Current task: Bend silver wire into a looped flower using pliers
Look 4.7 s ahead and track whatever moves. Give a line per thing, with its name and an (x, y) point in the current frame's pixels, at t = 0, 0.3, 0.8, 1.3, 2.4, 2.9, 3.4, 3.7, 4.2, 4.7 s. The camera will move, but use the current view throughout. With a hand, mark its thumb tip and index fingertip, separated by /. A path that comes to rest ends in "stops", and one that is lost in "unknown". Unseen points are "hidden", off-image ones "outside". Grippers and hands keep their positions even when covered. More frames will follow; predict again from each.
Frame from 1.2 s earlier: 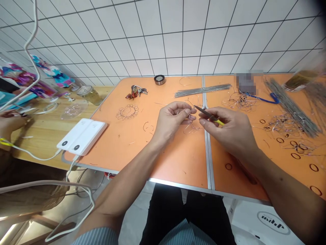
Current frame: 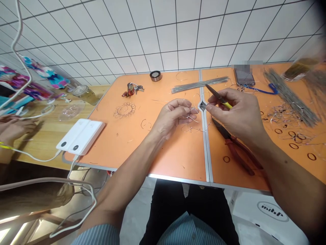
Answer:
looped silver wire flower: (195, 117) (194, 119) (198, 121) (197, 126) (199, 125) (198, 122) stops
left hand: (192, 109)/(190, 107) (193, 106)/(191, 109) (196, 111)/(192, 113) (198, 118)/(196, 119) (200, 117)/(194, 118) (196, 113)/(194, 115) stops
right hand: (207, 106)/(208, 104) (205, 108)/(206, 106) (213, 102)/(210, 101) (209, 106)/(204, 103) (213, 103)/(210, 102) (210, 106)/(209, 104) stops

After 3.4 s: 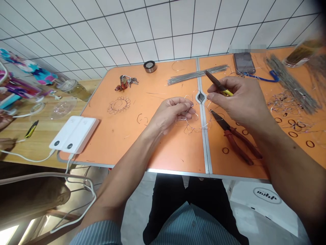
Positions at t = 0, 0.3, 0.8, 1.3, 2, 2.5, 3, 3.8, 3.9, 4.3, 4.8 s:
yellow-handled needle-nose pliers: (218, 84) (219, 84) (220, 84) (220, 84) (218, 84) (215, 89) (217, 88) (199, 107) stops
looped silver wire flower: (197, 114) (197, 113) (197, 114) (198, 114) (196, 114) (195, 116) (193, 112) (188, 114) stops
left hand: (193, 103)/(192, 106) (193, 103)/(191, 107) (194, 102)/(191, 107) (194, 103)/(191, 105) (192, 105)/(190, 104) (194, 103)/(191, 105) (189, 97)/(186, 100) stops
right hand: (210, 95)/(208, 94) (210, 97)/(209, 94) (210, 96)/(209, 94) (210, 96)/(209, 95) (209, 94)/(205, 91) (206, 97)/(205, 98) (207, 94)/(204, 94) (198, 111)/(191, 110) stops

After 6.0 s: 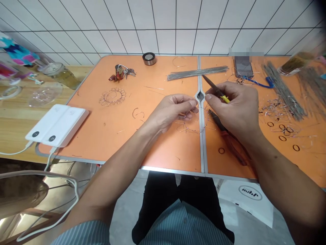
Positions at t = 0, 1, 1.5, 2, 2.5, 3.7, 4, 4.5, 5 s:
yellow-handled needle-nose pliers: (216, 90) (215, 91) (223, 83) (224, 83) (224, 83) (213, 97) (198, 109) (187, 130) (189, 130)
looped silver wire flower: (195, 116) (193, 117) (192, 103) (192, 97) (192, 95) (185, 91) (155, 66) (133, 56) (113, 51)
left hand: (200, 102)/(196, 105) (198, 106)/(193, 110) (191, 90)/(184, 96) (187, 86)/(180, 92) (185, 85)/(178, 90) (174, 80)/(175, 84) (141, 62)/(140, 61) (122, 63)/(124, 58) (106, 60)/(107, 55)
right hand: (209, 97)/(205, 98) (207, 96)/(204, 97) (213, 90)/(211, 88) (214, 88)/(210, 86) (210, 92)/(210, 90) (202, 97)/(201, 97) (193, 111)/(194, 114) (186, 128)/(187, 130) (163, 87)/(161, 87)

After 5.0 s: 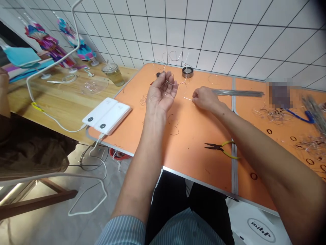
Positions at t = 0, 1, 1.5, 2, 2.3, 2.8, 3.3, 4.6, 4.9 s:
yellow-handled needle-nose pliers: (221, 148) (221, 148) (221, 148) (221, 148) (221, 148) (221, 148) (221, 148) (219, 150) (220, 156)
looped silver wire flower: (173, 68) (190, 62) (242, 99) (259, 127) (248, 127) (230, 131) (227, 133) stops
short straight silver wire piece: (190, 99) (197, 105) (258, 105) (257, 121) (255, 122) (251, 122) (244, 122) (207, 112) (208, 112)
left hand: (163, 73)/(165, 70) (181, 75)/(180, 74) (208, 88)/(211, 91) (222, 109)/(222, 112) (218, 110)/(218, 113) (208, 113)/(208, 115) (200, 106)/(203, 109) (212, 91)/(210, 95) (211, 93)/(211, 96)
right hand: (196, 100)/(193, 100) (207, 108)/(202, 109) (255, 114)/(250, 116) (257, 120)/(245, 121) (257, 120)/(247, 121) (254, 121)/(244, 123) (246, 123)/(237, 123) (223, 154)/(224, 146) (224, 158)/(227, 160)

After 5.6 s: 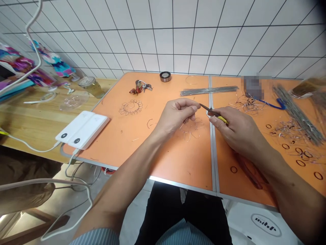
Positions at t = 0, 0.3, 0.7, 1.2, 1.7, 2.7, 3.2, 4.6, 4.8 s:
left hand: (199, 107)/(200, 108) (201, 108)/(200, 110) (201, 107)/(201, 109) (200, 108)/(200, 109) (201, 108)/(200, 110) (201, 106)/(197, 109) (201, 107)/(200, 110) (200, 109)/(198, 115) (199, 109)/(198, 115)

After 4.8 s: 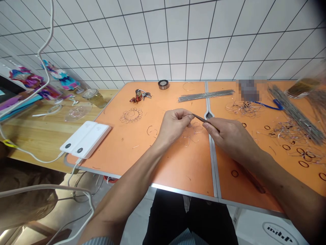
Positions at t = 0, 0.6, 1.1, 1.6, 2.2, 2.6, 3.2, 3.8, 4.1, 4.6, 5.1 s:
yellow-handled needle-nose pliers: (207, 122) (206, 121) (210, 116) (240, 123) (240, 129) stops
looped silver wire flower: (191, 134) (191, 134) (191, 134) (191, 134) (191, 134) (191, 134) (183, 133) (185, 133) (188, 125) (192, 122) (195, 122)
short straight silver wire piece: (193, 114) (193, 113) (190, 107) (185, 109) (192, 119) hidden hidden hidden hidden hidden hidden
left hand: (195, 115)/(194, 120) (194, 114)/(194, 118) (190, 113)/(191, 115) (187, 109)/(185, 110) (192, 110)/(189, 113) (179, 106)/(179, 106) (175, 113)/(173, 114) (177, 115)/(175, 118) (183, 112)/(180, 115) (187, 113)/(185, 116) (193, 114)/(191, 118)
right hand: (205, 124)/(215, 134) (205, 123)/(211, 131) (210, 118)/(210, 125) (242, 122)/(242, 124) (197, 119)/(190, 123) (209, 115)/(204, 118) (197, 131)/(204, 135) (200, 130)/(202, 133) (202, 124)/(205, 127) (205, 118)/(207, 122) (203, 120)/(201, 125)

